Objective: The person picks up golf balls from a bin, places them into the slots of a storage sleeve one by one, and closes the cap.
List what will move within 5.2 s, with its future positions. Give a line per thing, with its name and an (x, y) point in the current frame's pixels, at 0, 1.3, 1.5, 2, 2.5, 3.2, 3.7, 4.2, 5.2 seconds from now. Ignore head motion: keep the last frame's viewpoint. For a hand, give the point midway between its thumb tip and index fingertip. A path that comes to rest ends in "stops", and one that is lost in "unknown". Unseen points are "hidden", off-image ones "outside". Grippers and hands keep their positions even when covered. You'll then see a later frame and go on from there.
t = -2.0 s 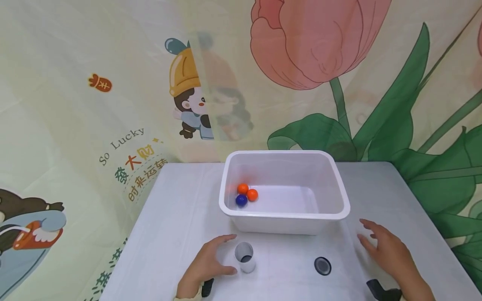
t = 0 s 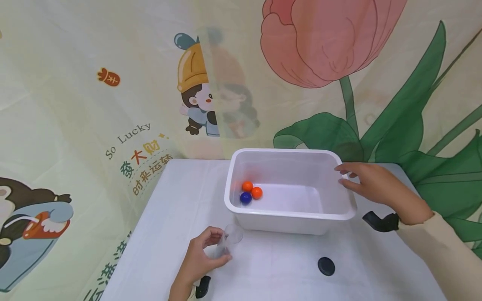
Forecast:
clear plastic tube sleeve: (227, 241) (212, 221) (212, 218) (213, 212) (212, 212) (212, 211) stops
orange golf ball: (257, 193) (257, 193) (257, 193) (257, 193) (257, 193) (257, 193) (257, 193) (255, 192) (261, 183)
left hand: (226, 246) (211, 225) (211, 222) (211, 217) (210, 216) (210, 215) stops
right hand: (338, 178) (292, 182) (284, 183) (273, 184) (266, 185) (262, 187) (257, 193) (255, 194) (259, 187)

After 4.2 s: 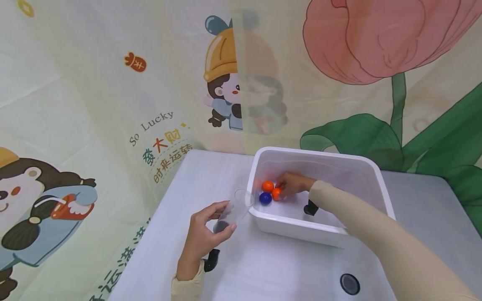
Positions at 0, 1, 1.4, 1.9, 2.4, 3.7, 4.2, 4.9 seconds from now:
clear plastic tube sleeve: (233, 211) (233, 209) (234, 207) (234, 205) (237, 204) (240, 202) (243, 202) (244, 201)
orange golf ball: (276, 193) (284, 185) (286, 180) (287, 176) (286, 173) (273, 182) (263, 186) (230, 215)
left hand: (231, 216) (231, 213) (231, 211) (233, 208) (234, 207) (238, 206) stops
right hand: (277, 196) (282, 189) (284, 183) (286, 178) (286, 175) (272, 183) (262, 186) (268, 179)

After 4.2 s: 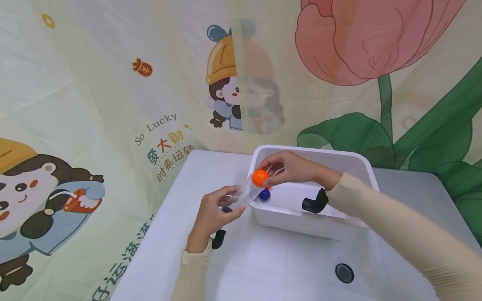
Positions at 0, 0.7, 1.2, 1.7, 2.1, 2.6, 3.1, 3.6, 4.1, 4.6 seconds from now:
orange golf ball: (260, 178) (230, 205) stops
blue golf ball: (264, 195) (264, 195) (264, 195) (264, 195) (264, 195) (264, 195) (266, 198) (269, 198) (269, 191) (272, 185)
right hand: (259, 179) (265, 173) (268, 177) (269, 183) (270, 191) (267, 194) (265, 202) (268, 202) (268, 194) (271, 187)

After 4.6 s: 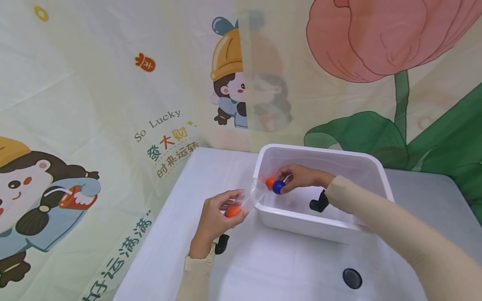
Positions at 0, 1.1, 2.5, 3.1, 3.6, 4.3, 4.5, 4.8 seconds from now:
blue golf ball: (279, 186) (281, 177) (270, 183) (263, 190) (247, 202) (244, 202) stops
right hand: (278, 189) (279, 178) (269, 183) (268, 183) (272, 174) (276, 173) stops

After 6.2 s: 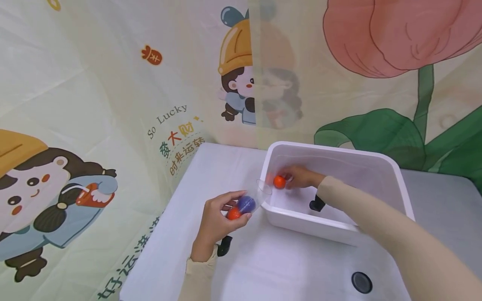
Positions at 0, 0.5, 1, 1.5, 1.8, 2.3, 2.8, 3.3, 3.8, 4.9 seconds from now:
clear plastic tube sleeve: (248, 201) (246, 202) (248, 202) (249, 203) (252, 203) (255, 204) (257, 205) (259, 205) (261, 205) (265, 206)
orange golf ball: (233, 214) (232, 215) (233, 215) (234, 215) (237, 215) (239, 216) (242, 217) (243, 216) (244, 216) (248, 218)
blue golf ball: (246, 204) (244, 205) (246, 206) (248, 206) (251, 205) (253, 207) (256, 207) (257, 207) (258, 208) (262, 209)
orange golf ball: (279, 181) (279, 183) (283, 187) (289, 177) (293, 173) (296, 171) (299, 171) (298, 173) (297, 178) (294, 192)
right hand: (281, 182) (276, 185) (281, 187) (288, 180) (290, 176) (293, 173) (296, 172) (294, 172) (293, 178) (288, 190)

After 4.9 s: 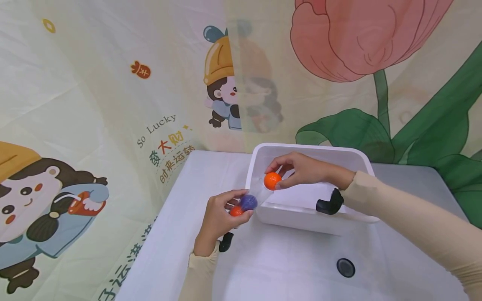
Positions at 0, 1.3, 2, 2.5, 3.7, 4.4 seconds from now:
clear plastic tube sleeve: (252, 199) (251, 204) (263, 217) (274, 228) (302, 246) (304, 246)
blue golf ball: (249, 202) (249, 208) (262, 223) hidden hidden hidden
orange golf ball: (273, 181) (257, 196) (264, 211) (276, 222) (307, 241) (308, 241)
left hand: (249, 203) (249, 209) (264, 222) (276, 230) (307, 249) (308, 250)
right hand: (270, 182) (297, 196) (321, 218) (333, 236) (342, 268) (343, 273)

